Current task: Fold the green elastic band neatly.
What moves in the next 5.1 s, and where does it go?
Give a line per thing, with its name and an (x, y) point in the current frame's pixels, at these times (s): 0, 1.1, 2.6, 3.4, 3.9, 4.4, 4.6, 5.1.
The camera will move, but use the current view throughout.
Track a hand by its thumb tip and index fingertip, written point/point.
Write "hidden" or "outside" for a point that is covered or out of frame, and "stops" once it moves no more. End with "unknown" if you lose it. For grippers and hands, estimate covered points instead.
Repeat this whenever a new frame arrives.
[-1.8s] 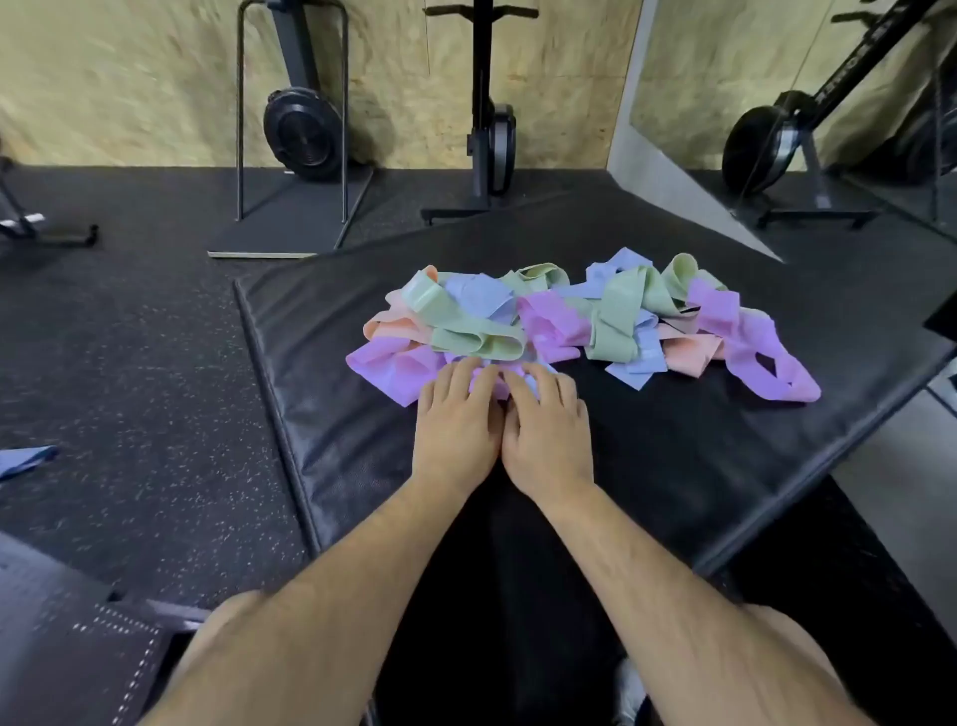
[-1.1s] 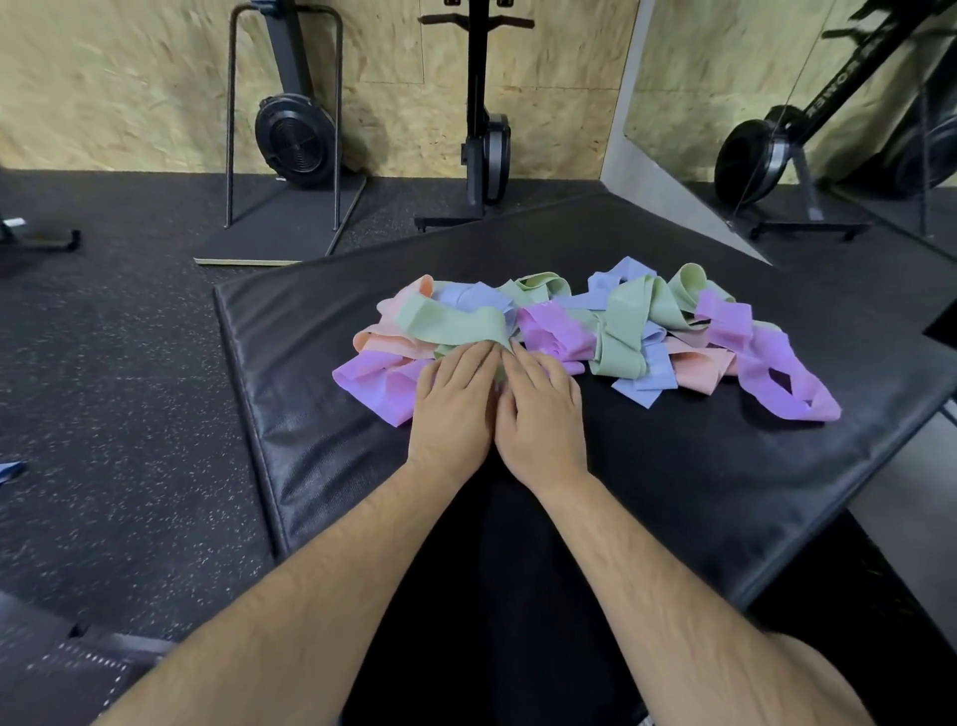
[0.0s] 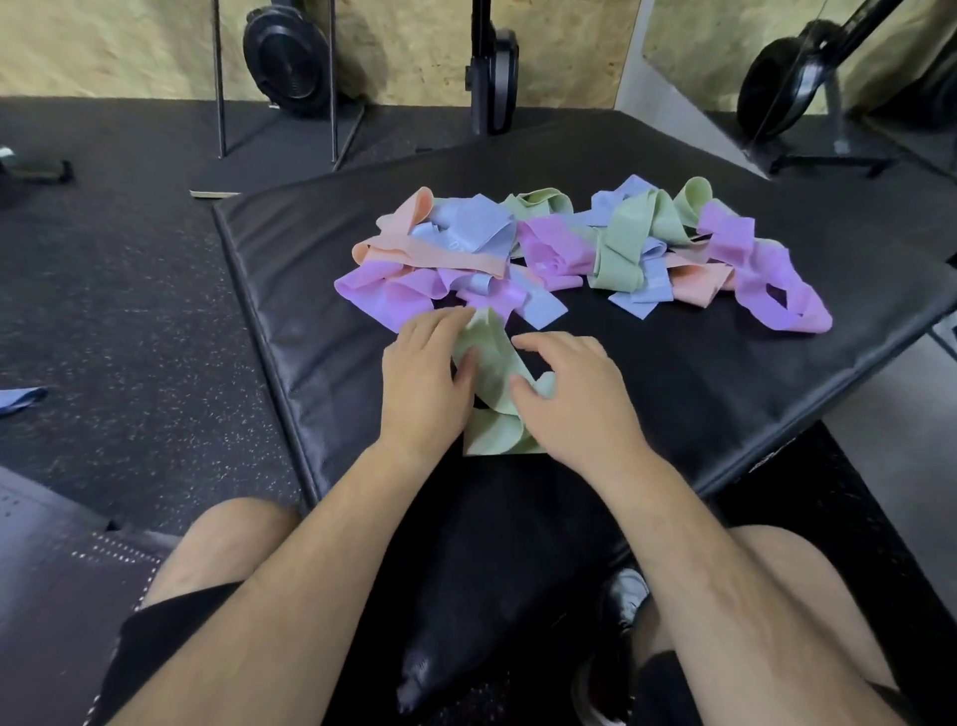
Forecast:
green elastic band: (496, 386) (415, 406) (445, 431) (461, 440) (466, 431) (462, 424) (475, 424) (482, 419)
left hand: (464, 357)/(469, 315) (393, 394)/(393, 331) (350, 397)/(358, 382) (380, 427)/(385, 427) (410, 439)/(397, 429) (418, 436)/(406, 421) (424, 426)/(405, 420) (426, 425)/(403, 421)
right hand: (519, 374)/(513, 340) (438, 375)/(412, 331) (400, 406)/(419, 402) (404, 418)/(432, 413) (445, 416)/(488, 410) (460, 404)/(503, 402) (487, 393)/(507, 395) (491, 391)/(509, 385)

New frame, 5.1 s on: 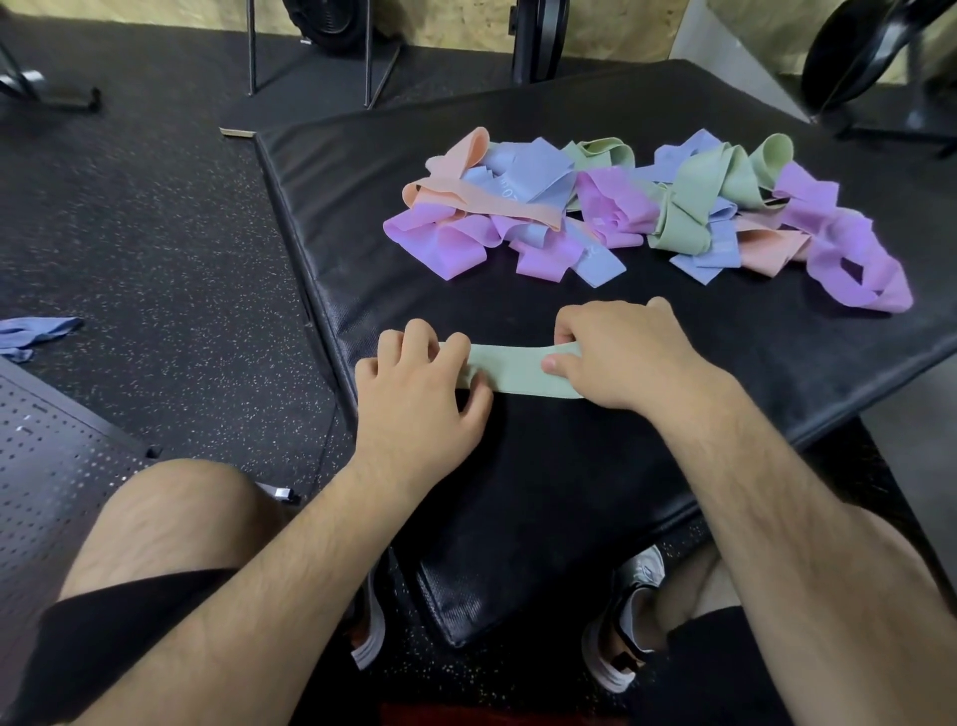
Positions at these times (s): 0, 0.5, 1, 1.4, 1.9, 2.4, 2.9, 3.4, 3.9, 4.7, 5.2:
green elastic band: (538, 373) (561, 377) (570, 375) (569, 372) (502, 369) (498, 369) (495, 368) (506, 369) (511, 368) (510, 371) (503, 370)
left hand: (477, 375)/(452, 369) (540, 385)/(535, 380) (559, 378)/(542, 375) (559, 382)/(544, 374) (631, 383)/(616, 373) (626, 388)/(631, 372) (625, 385)/(631, 372) (649, 407)/(638, 372) (653, 403)/(640, 379) (477, 385)/(479, 334) (452, 377)/(443, 368)
right hand: (544, 346)/(563, 342) (561, 344)/(572, 340) (572, 348)/(623, 357) (610, 360)/(650, 363) (637, 359)/(660, 363) (681, 374)/(690, 372) (691, 380)/(701, 382) (669, 407)/(655, 359) (669, 414)/(653, 366) (488, 385)/(483, 339) (472, 374)/(468, 355)

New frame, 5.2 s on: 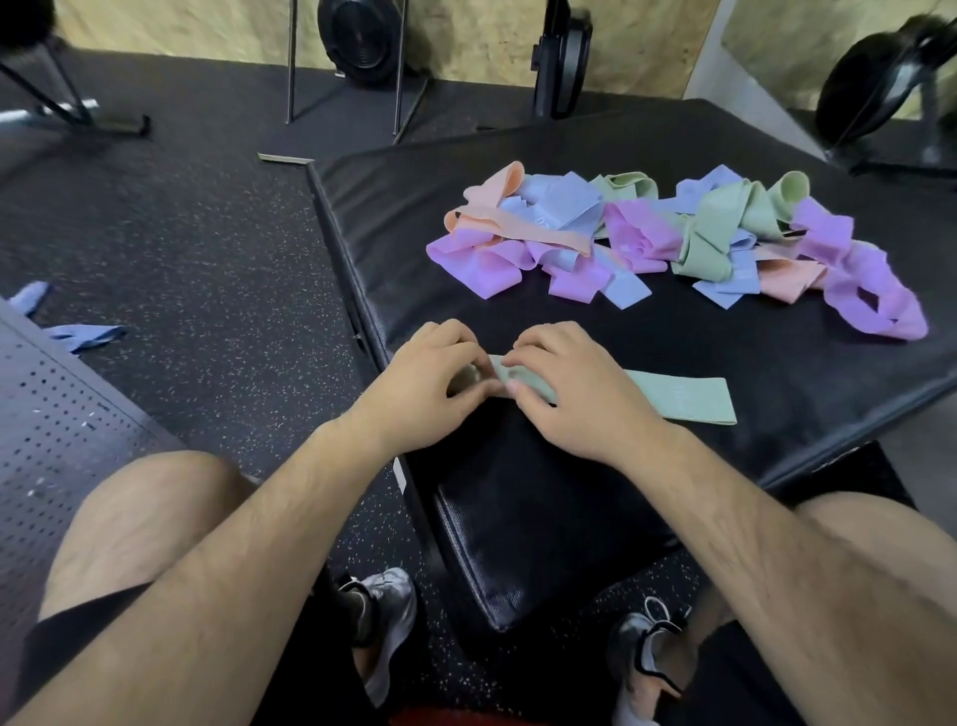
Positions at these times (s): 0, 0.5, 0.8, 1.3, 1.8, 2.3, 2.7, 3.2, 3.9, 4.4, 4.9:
green elastic band: (535, 383) (577, 398) stops
green elastic band: (715, 226) (715, 226) (715, 226) (715, 226) (725, 222) (719, 225) (789, 197) (724, 249) (631, 394) (578, 398) (564, 409)
left hand: (493, 386)/(485, 378) (511, 337)/(510, 330) (567, 281)/(563, 282) (688, 251)/(690, 250) (723, 232)/(714, 241) (728, 189)/(730, 201) (844, 16)/(840, 26) (727, 86)/(752, 75) (514, 335)/(516, 323) (466, 332)/(463, 322) (452, 350)/(457, 338)
right hand: (512, 384)/(507, 367) (532, 343)/(524, 326) (586, 290)/(574, 278) (718, 272)/(704, 260) (745, 272)/(734, 252) (764, 210)/(747, 212) (868, 38)/(848, 50) (725, 114)/(710, 167) (523, 336)/(541, 348) (465, 333)/(487, 342) (461, 351)/(475, 354)

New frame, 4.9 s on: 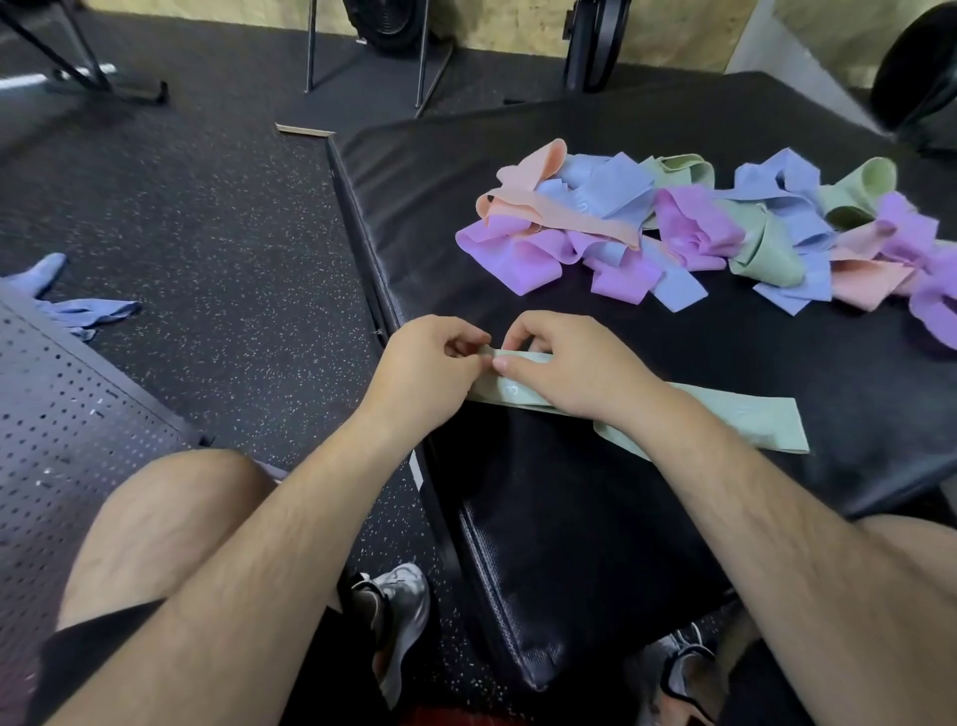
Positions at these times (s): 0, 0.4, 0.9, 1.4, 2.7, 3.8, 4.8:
green elastic band: (606, 422) (610, 426) (619, 400) (581, 402) (633, 413) (659, 410) (569, 391)
left hand: (485, 355)/(491, 341) (475, 356)/(488, 337) (473, 354)/(489, 349) (531, 385)/(531, 361) (580, 395)/(570, 394) (640, 413)/(631, 405) (684, 418)/(678, 403)
right hand: (496, 358)/(511, 361) (503, 361)/(512, 362) (545, 358)/(577, 368) (543, 361)/(577, 368) (592, 380)/(618, 383) (636, 378)/(667, 383) (684, 389)/(718, 395)

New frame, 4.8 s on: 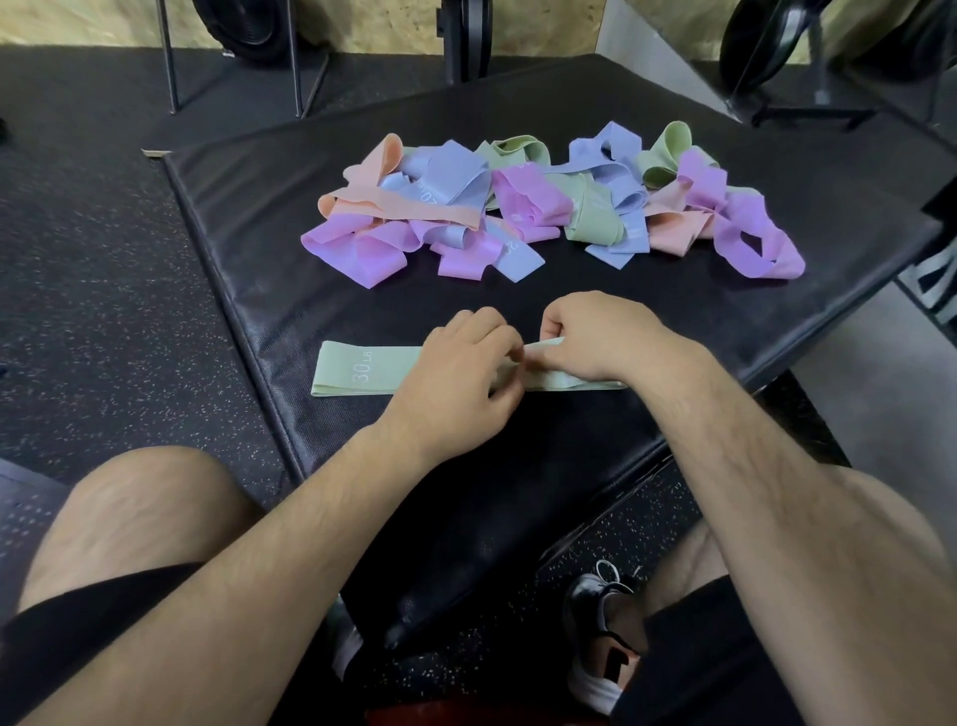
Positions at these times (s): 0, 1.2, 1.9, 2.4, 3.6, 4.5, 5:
green elastic band: (419, 370) (439, 370) (443, 370) (438, 371) (480, 378) stops
green elastic band: (591, 211) (591, 211) (591, 211) (591, 211) (596, 200) (627, 254) (632, 218)
left hand: (513, 375)/(510, 363) (549, 375)/(562, 376) (576, 371)/(575, 365) (566, 364)/(580, 358) (590, 220)/(591, 220) (625, 255)/(627, 219) (652, 186)/(655, 198)
right hand: (520, 350)/(551, 350) (609, 362)/(609, 340) (602, 357)/(600, 357) (608, 343)/(601, 353) (635, 243)/(630, 234) (664, 236)/(660, 223) (653, 209)/(650, 222)

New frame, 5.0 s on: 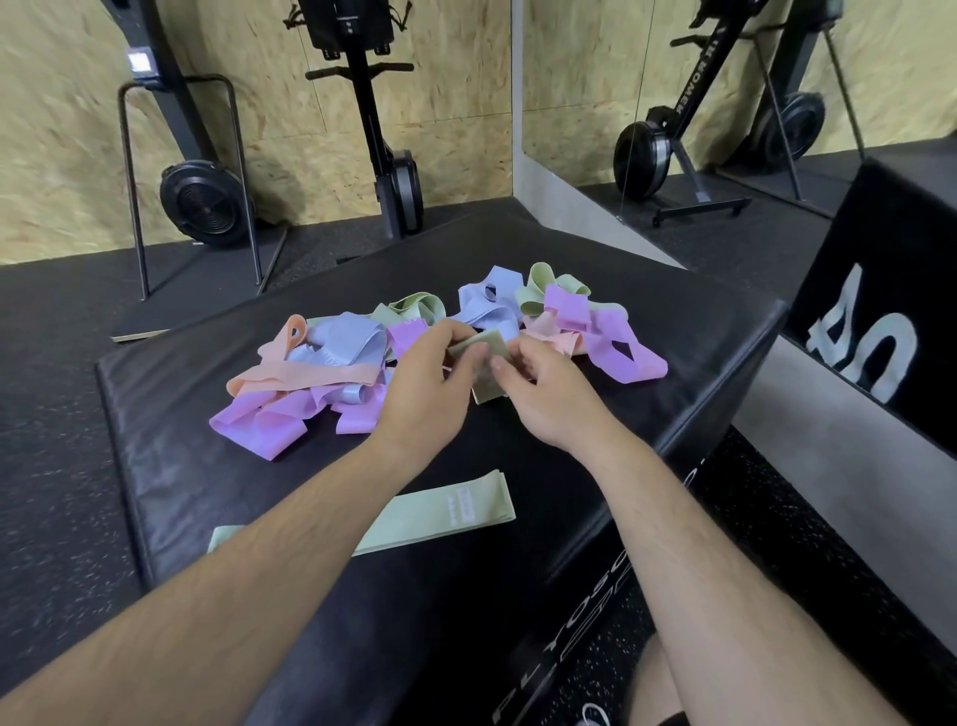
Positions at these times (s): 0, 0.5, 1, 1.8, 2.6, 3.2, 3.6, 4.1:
green elastic band: (483, 364) (485, 347) (462, 543) (353, 559) (351, 578) (344, 570) (349, 568) (374, 559)
left hand: (478, 344)/(481, 354) (436, 315)/(450, 290) (317, 449)/(324, 441) (215, 514)/(212, 507) (223, 535)/(243, 521) (216, 540)/(240, 525) (245, 544)/(260, 538) (246, 546)/(266, 530)
right hand: (490, 358)/(490, 369) (464, 313)/(469, 330) (335, 444)/(359, 463) (238, 517)/(251, 517) (237, 531)/(250, 527) (261, 534)/(273, 524) (273, 531)/(275, 526) (307, 530)/(331, 523)

